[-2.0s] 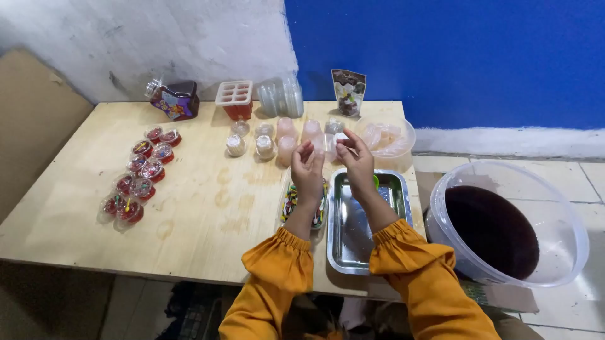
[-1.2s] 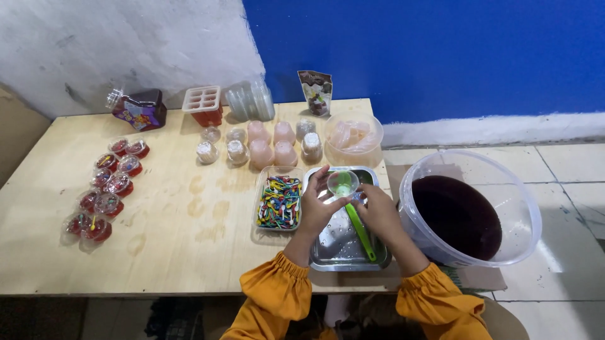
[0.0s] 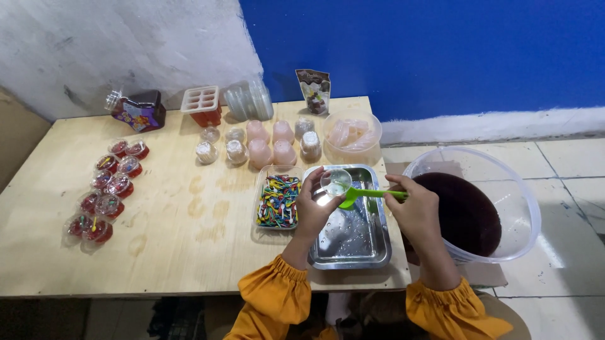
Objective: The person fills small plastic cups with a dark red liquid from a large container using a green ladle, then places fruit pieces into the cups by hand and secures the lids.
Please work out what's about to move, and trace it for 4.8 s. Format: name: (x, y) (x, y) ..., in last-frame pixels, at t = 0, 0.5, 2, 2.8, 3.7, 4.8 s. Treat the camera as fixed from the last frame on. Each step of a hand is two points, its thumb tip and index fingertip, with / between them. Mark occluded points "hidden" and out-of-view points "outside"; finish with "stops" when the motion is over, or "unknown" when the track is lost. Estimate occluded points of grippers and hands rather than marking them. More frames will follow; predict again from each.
small clear plastic cup: (336, 182) (336, 184) (388, 201) stops
green plastic ladle: (371, 194) (371, 197) (445, 203) (436, 198) (432, 185) (430, 189)
left hand: (347, 198)/(323, 168) (348, 199)/(324, 169) (403, 221)/(384, 181) stops
right hand: (384, 195)/(384, 177) (389, 185)/(387, 186) (438, 214)/(446, 212) (428, 202)/(427, 197) (440, 182)/(438, 177) (437, 185)/(436, 178)

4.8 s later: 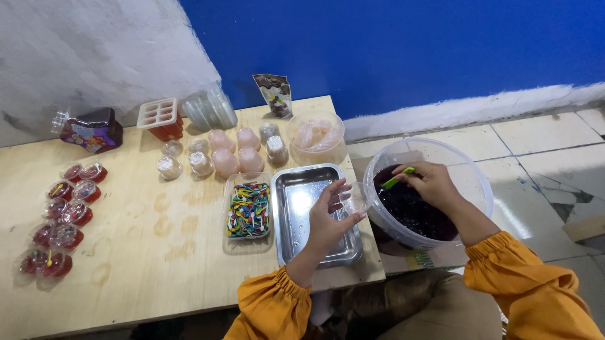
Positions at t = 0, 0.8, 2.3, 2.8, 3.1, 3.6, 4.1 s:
green plastic ladle: (391, 181) (411, 197) (422, 150) (407, 152) (406, 153) (449, 153) (411, 172)
right hand: (398, 176)/(397, 170) (411, 167)/(410, 179) (468, 115)/(453, 128) (460, 126)/(438, 135) (459, 127)/(438, 136) (505, 123)/(488, 132) (423, 141)/(422, 152)

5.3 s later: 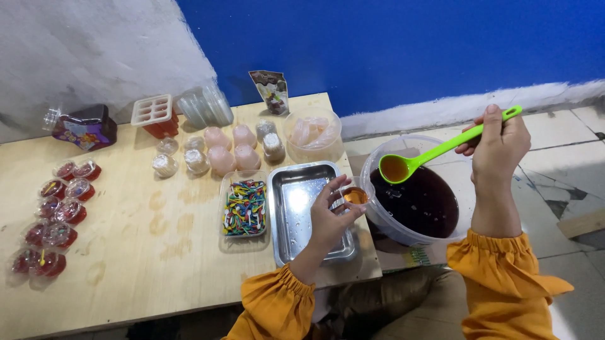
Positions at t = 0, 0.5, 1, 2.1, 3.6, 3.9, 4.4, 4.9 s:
green plastic ladle: (444, 147) (398, 148) (390, 151) (443, 150) (444, 154) (434, 149) (409, 152) (403, 153)
left hand: (365, 210)/(346, 177) (358, 208)/(333, 175) (352, 207)/(328, 176) (359, 211)/(340, 178) (361, 210)/(344, 178) (363, 211)/(345, 178) (363, 209)/(343, 175) (364, 211)/(338, 175)
right hand: (495, 106)/(479, 120) (446, 106)/(430, 125) (440, 118)/(421, 130) (496, 116)/(481, 127) (491, 115)/(478, 130) (485, 108)/(469, 124) (457, 118)/(442, 129) (457, 123)/(439, 132)

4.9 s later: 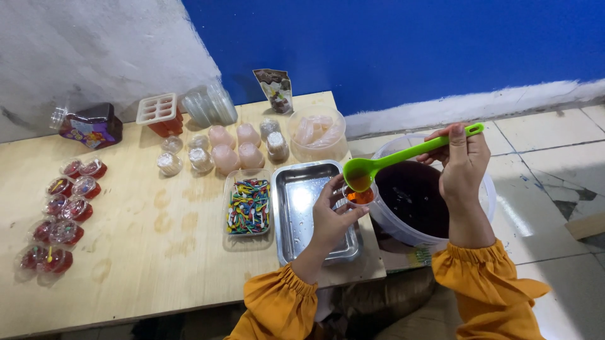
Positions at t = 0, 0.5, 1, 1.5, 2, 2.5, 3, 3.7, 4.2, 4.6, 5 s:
small clear plastic cup: (359, 195) (359, 194) (359, 194) (356, 194) (317, 183) (297, 185) (305, 189) (309, 194) stops
green plastic ladle: (409, 153) (411, 153) (409, 152) (408, 151) (362, 178) (319, 204) (318, 211) (315, 220) stops
left hand: (370, 211)/(344, 175) (370, 211)/(345, 176) (371, 212)/(346, 177) (369, 211)/(343, 174) (328, 202)/(305, 165) (306, 198)/(287, 165) (316, 204)/(303, 169) (315, 207)/(298, 172) (315, 209)/(298, 170) (307, 192)/(306, 158) (302, 145)/(305, 128)
right hand: (465, 124)/(446, 132) (470, 126)/(450, 133) (477, 132)/(452, 137) (465, 125)/(449, 132) (413, 133)/(409, 135) (328, 163)/(333, 157) (324, 172)/(339, 163) (321, 173)/(321, 176) (320, 182)/(320, 181) (321, 166)/(322, 164) (317, 144)/(316, 137)

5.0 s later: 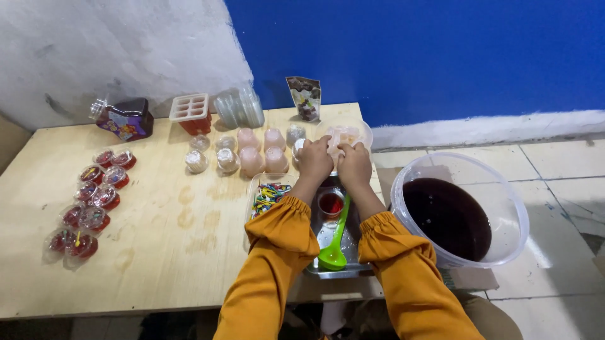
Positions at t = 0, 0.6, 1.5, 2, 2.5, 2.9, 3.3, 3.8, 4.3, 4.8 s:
clear plastic cup lid: hidden (336, 147) (335, 163) (332, 195) (331, 202) stops
left hand: (326, 155)/(330, 139) (332, 161)/(331, 145) (327, 165)/(323, 157) (321, 199)/(321, 188) (320, 200)/(320, 193) (321, 202)/(320, 196) (329, 210)/(320, 197) (327, 215)/(320, 194) (325, 213)/(317, 181) (323, 212)/(321, 183)
right hand: (341, 155)/(340, 149) (340, 146)/(340, 145) (342, 160)/(345, 158) (341, 196)/(342, 183) (341, 198)/(340, 189) (340, 201)/(338, 190) (338, 202)/(337, 191) (334, 218)/(338, 193) (331, 212)/(339, 185) (329, 216)/(337, 191)

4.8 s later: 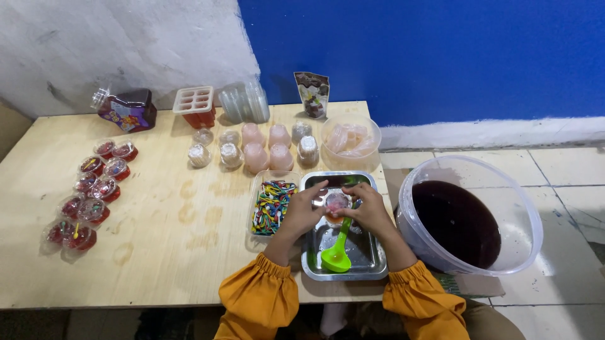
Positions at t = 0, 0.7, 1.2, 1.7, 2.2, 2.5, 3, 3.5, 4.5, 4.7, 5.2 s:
small clear plastic cup: (337, 206) (335, 205) (335, 205) (334, 204) (335, 205) (334, 205) (334, 203) (334, 204) (342, 194) stops
left hand: (328, 209)/(327, 181) (334, 210)/(327, 188) (329, 213)/(327, 189) (330, 210)/(326, 186) (327, 210)/(326, 188) (324, 206)/(323, 183) (335, 209)/(325, 187) (329, 212)/(326, 189) (338, 209)/(332, 175) (343, 211)/(335, 180) (338, 197)/(334, 181)
right hand: (334, 214)/(342, 189) (339, 206)/(338, 185) (338, 216)/(341, 186) (336, 211)/(338, 182) (334, 212)/(339, 187) (338, 200)/(341, 191) (339, 206)/(338, 183) (336, 212)/(342, 188) (354, 185)/(350, 180) stops

